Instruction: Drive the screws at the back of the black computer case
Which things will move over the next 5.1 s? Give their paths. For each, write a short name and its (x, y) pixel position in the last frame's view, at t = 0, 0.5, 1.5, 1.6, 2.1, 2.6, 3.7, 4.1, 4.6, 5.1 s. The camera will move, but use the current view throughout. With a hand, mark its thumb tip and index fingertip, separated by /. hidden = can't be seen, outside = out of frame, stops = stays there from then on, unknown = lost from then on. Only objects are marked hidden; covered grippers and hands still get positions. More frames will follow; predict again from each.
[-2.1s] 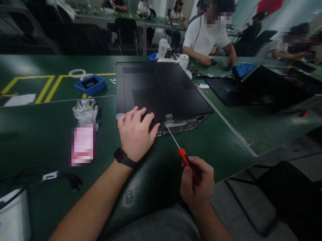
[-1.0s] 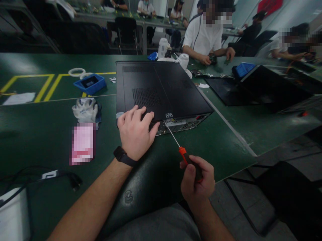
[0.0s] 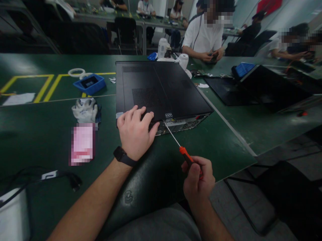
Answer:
orange and black screwdriver: (184, 152) (182, 153) (182, 153) (181, 153) (177, 155) (176, 156) (174, 156) stops
right hand: (190, 164)/(189, 160) (188, 165)/(186, 163) (187, 156)/(181, 163) (187, 155)/(178, 163) (182, 156)/(173, 165) (175, 158)/(174, 162) (177, 153)/(168, 161) (175, 153)/(167, 160) stops

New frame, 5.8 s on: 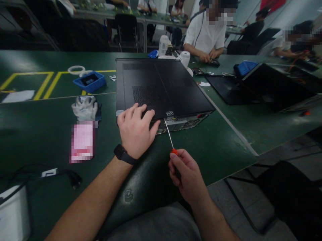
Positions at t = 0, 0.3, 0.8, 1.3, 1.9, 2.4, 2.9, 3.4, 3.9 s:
right hand: (171, 152)/(171, 156) (173, 150)/(166, 157) (173, 150)/(168, 156) (175, 149)/(165, 156) (174, 149)/(165, 154) (172, 150)/(169, 157) (171, 150)/(168, 157) (172, 149)/(167, 157) (173, 149)/(163, 156)

